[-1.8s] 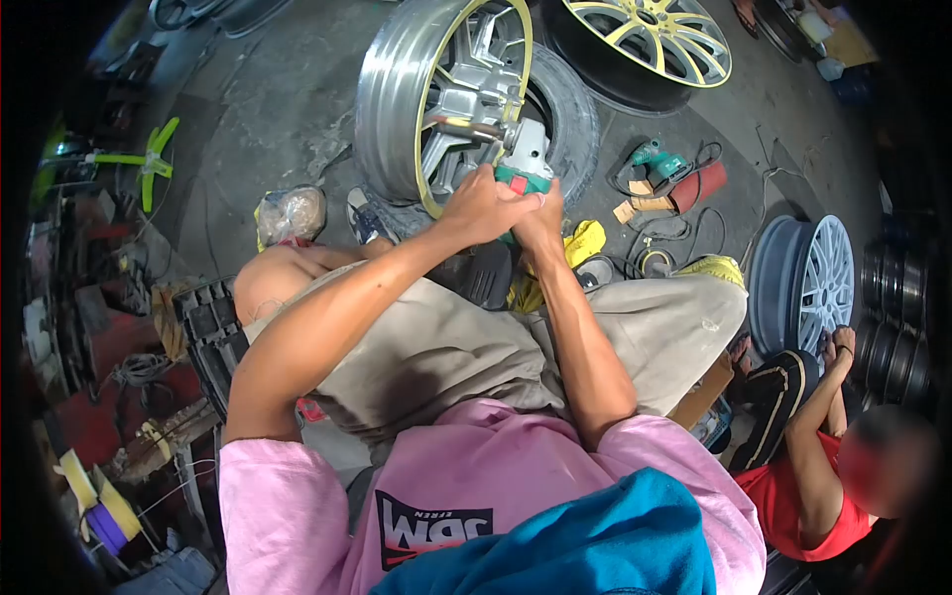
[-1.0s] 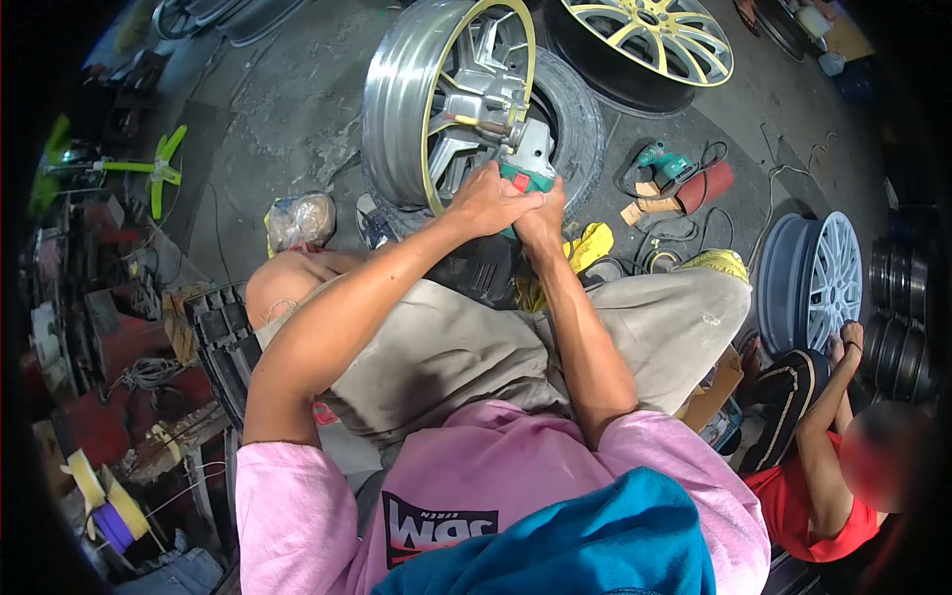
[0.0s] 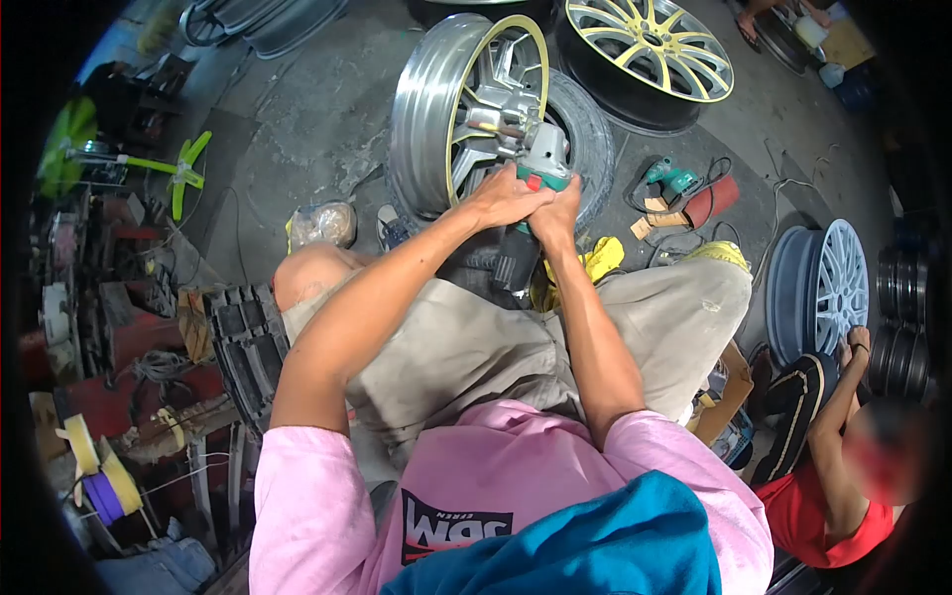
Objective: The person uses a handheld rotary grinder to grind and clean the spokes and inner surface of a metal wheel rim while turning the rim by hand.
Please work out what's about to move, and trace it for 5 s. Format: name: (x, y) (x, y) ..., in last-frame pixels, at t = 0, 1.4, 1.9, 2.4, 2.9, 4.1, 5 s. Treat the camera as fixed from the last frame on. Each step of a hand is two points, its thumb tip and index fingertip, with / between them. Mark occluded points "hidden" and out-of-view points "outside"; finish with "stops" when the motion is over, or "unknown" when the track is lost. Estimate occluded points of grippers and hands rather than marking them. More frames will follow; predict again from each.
green handheld rotary grinder: (540, 183) (688, 155) (681, 149) (704, 181) (688, 188) (515, 216) (539, 210)
silver wheel rim with yellow edge: (469, 116) (471, 113) (493, 116) (484, 110) (478, 121) (462, 120) (463, 122)
left hand: (556, 193)/(517, 167) (484, 17)/(477, 42) (504, 20)/(496, 51) (444, 79)/(446, 111) (438, 80)/(420, 88) (463, 54)/(431, 32) (467, 52)/(435, 33)
right hand: (513, 176)/(553, 166) (670, 130)/(698, 133) (670, 118)/(677, 117) (707, 141)/(705, 142) (680, 152)/(688, 146) (488, 217)/(524, 198) (512, 202)/(562, 189)

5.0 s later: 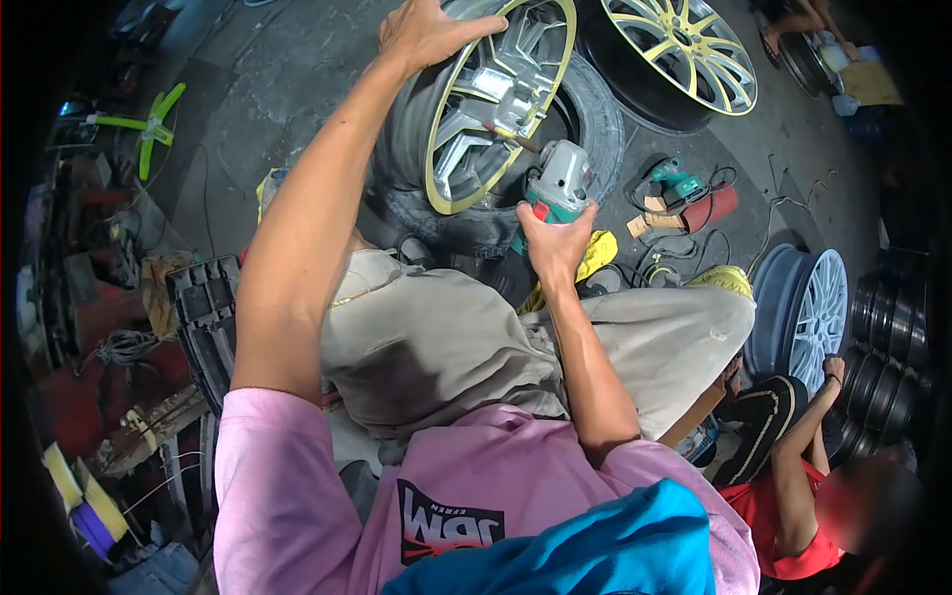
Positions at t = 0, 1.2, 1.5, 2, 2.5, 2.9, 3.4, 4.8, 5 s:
green handheld rotary grinder: (550, 210) (523, 193) (534, 181) (532, 193) (523, 206) (529, 196) (527, 205) (518, 208) (526, 203)
left hand: (503, 22)/outside (499, 23)/outside (502, 24)/outside (494, 20)/outside (492, 20)/outside (489, 18)/outside (480, 16)/outside (504, 24)/outside (512, 28)/outside
right hand: (523, 198)/(577, 189) (496, 188)/(537, 172) (510, 172)/(556, 160) (510, 183)/(551, 171) (498, 207)/(530, 183) (506, 193)/(544, 175) (501, 212)/(532, 187) (493, 212)/(538, 187) (499, 202)/(546, 181)

